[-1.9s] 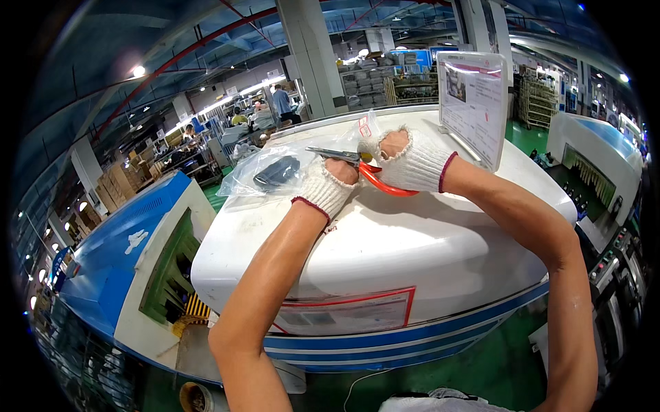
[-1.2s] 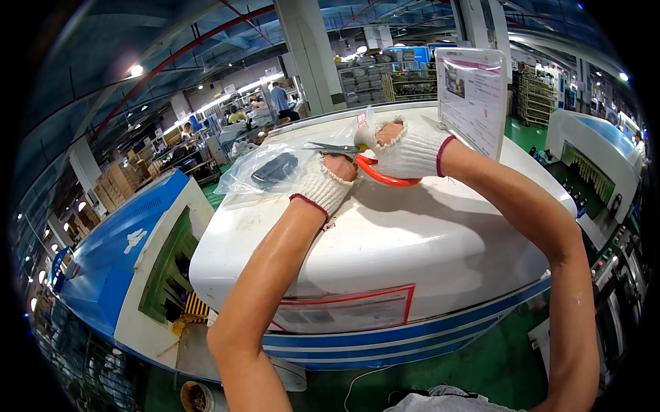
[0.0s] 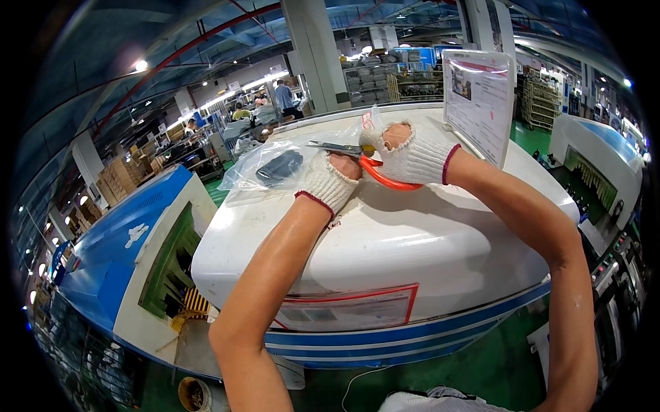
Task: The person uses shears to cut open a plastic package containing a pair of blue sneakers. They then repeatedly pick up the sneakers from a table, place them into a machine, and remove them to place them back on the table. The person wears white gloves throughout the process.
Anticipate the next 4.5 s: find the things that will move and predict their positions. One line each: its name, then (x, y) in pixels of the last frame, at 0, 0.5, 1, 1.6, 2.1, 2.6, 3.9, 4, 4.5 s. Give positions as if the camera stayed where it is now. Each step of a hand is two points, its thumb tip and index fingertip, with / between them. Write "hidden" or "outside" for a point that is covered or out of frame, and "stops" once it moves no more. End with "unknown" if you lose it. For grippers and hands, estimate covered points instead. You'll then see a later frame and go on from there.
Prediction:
red and yellow handled shears: (369, 158) (373, 160) (377, 167) (363, 191) (358, 183) (355, 172) (367, 145) stops
left hand: (352, 163)/(350, 159) (353, 162)/(351, 158) (352, 171)/(349, 172) (359, 176)/(352, 176) (366, 171)/(356, 172) (365, 167)/(355, 167) (352, 165)/(346, 162) (354, 160)/(347, 158) (330, 154)/(330, 149)
right hand: (372, 164)/(386, 152) (374, 162)/(383, 153) (393, 175)/(380, 149) (379, 190)/(356, 155) (372, 175)/(384, 162) (380, 177)/(383, 161) (363, 143)/(374, 134) (373, 130)/(384, 120) (486, 218)/(487, 180)

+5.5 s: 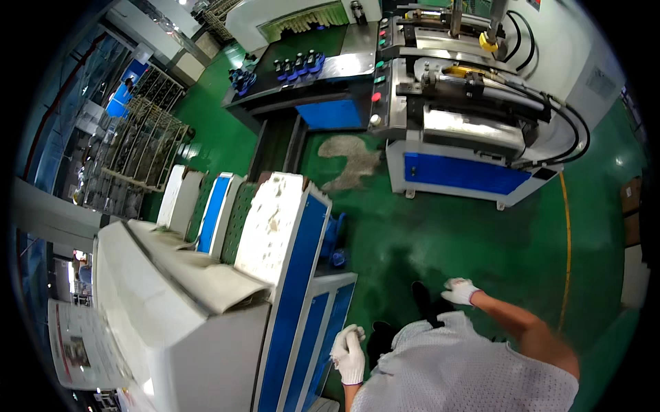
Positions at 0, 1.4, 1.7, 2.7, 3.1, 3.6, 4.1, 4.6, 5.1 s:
left hand: (351, 333)/(356, 327) (354, 151)/(345, 144) (350, 149)/(344, 153) (336, 99)/(332, 89) (313, 107)/(310, 106) (292, 95)/(291, 97) (290, 75)/(290, 74) (288, 64)/(285, 67) (299, 64)/(300, 61)
right hand: (442, 296)/(447, 287) (492, 213)/(491, 216) (486, 228)/(484, 233) (416, 216)/(417, 225) (387, 196)/(384, 201) (370, 156)/(369, 159) (373, 132)/(373, 134) (358, 134)/(361, 138) (331, 127)/(332, 134)

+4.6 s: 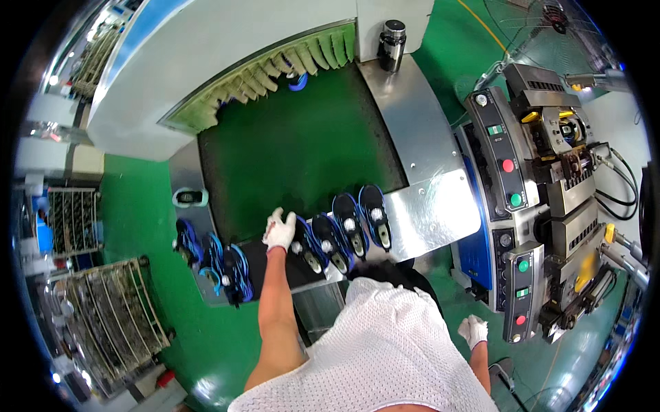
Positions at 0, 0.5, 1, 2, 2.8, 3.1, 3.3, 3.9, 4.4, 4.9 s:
blue and black sneaker: (297, 80) (297, 80) (292, 71) (462, 210) (558, 240) (574, 261) (570, 253) (571, 122) (559, 136) (565, 135)
blue and black sneaker: (570, 129) (570, 129) (570, 129) (570, 129) (570, 129) (565, 134) (556, 129) (494, 122) (413, 199) (398, 200)
left hand: (292, 214)/(281, 211) (315, 206)/(306, 192) (309, 73)/(298, 70) (465, 184)/(463, 159) (579, 181)/(583, 160) (564, 138)/(569, 120) (560, 130)/(561, 113) (494, 130)/(483, 103) (420, 215)/(403, 203) (413, 214)/(390, 204)
right hand: (471, 317)/(470, 315) (453, 335)/(453, 337) (438, 358)/(437, 366) (470, 218)/(451, 206) (564, 261)/(556, 239) (582, 286)/(570, 246) (580, 276)/(566, 245) (576, 127)/(576, 132) (557, 130)/(557, 135) (561, 126)/(562, 127)

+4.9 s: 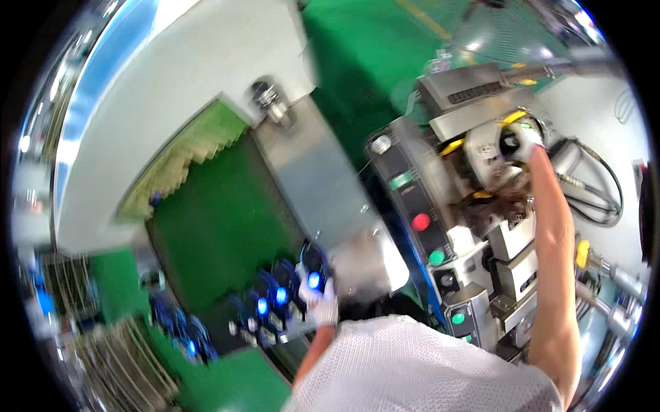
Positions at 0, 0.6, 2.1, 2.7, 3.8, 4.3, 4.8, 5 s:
blue and black sneaker: (156, 199) (156, 199) (166, 200) (228, 251) (559, 305) (560, 295) hidden hidden
left hand: (330, 281)/(305, 275) (330, 281)/(307, 272) (158, 201)/(157, 205) (245, 251)/(240, 241) (427, 342)/(437, 325) (375, 320)/(372, 305) (263, 218)/(261, 208) (230, 173)/(229, 160)
right hand: (510, 131)/(513, 129) (412, 257)/(434, 226) (320, 301)/(336, 280) (302, 299)/(325, 272) (550, 280)/(549, 279) (550, 275)/(557, 276) (451, 314)/(482, 300) (438, 353)/(466, 344)

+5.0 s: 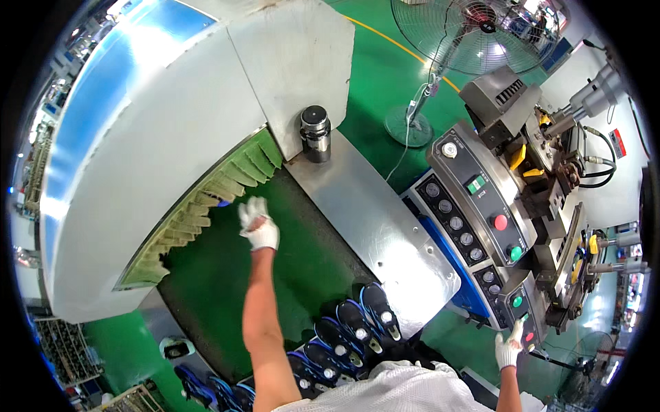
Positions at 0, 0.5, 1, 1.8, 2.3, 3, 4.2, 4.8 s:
blue and black sneaker: hidden hidden hidden hidden hidden hidden (574, 171) (525, 143)
blue and black sneaker: (223, 202) (268, 233) (334, 274) (537, 298) (520, 292) (526, 292) (560, 289) (581, 287)
left hand: (267, 211)/(265, 197) (223, 192)/(215, 189) (320, 266)/(305, 260) (510, 259)/(518, 247) (483, 268)/(490, 260) (498, 262)/(505, 256) (539, 217)/(551, 194) (517, 152)/(515, 127)
right hand: (497, 345)/(518, 327) (469, 387)/(482, 386) (456, 337)/(463, 323) (525, 310)/(510, 284) (500, 314)/(516, 282) (503, 318)/(504, 281) (544, 305)/(535, 291) (571, 310)/(556, 290)

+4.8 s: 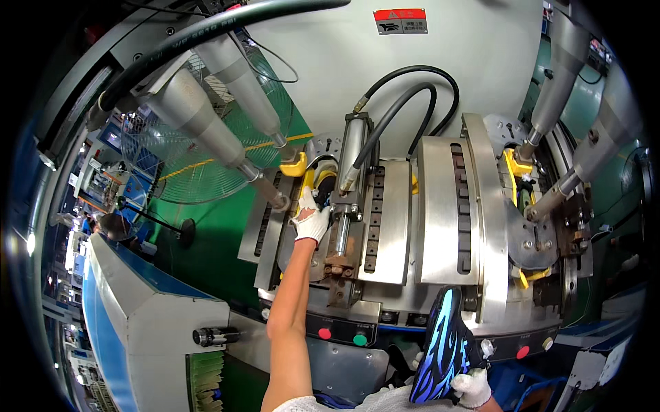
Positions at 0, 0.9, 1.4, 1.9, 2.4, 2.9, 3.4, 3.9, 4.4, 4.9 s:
blue and black sneaker: (324, 191) (298, 373) (328, 382) (330, 372) (272, 351) (270, 357) stops
blue and black sneaker: (447, 348) (309, 213) (342, 181) (290, 236) (290, 236) hidden hidden hidden hidden hidden
left hand: (329, 205)/(305, 188) (308, 373)/(289, 367) (346, 379)/(327, 377) (344, 372)/(333, 369) (279, 352)/(267, 344) (306, 399)/(301, 393) outside/(332, 407) outside/(302, 406) outside outside
right hand: (450, 380)/(438, 343) (320, 197)/(325, 192) (343, 176)/(341, 173) (364, 335)/(346, 312) (424, 376)/(427, 350) (474, 376)/(480, 370) (457, 344)/(459, 339) (469, 369)/(474, 360) outside/(351, 395) outside/(342, 397)

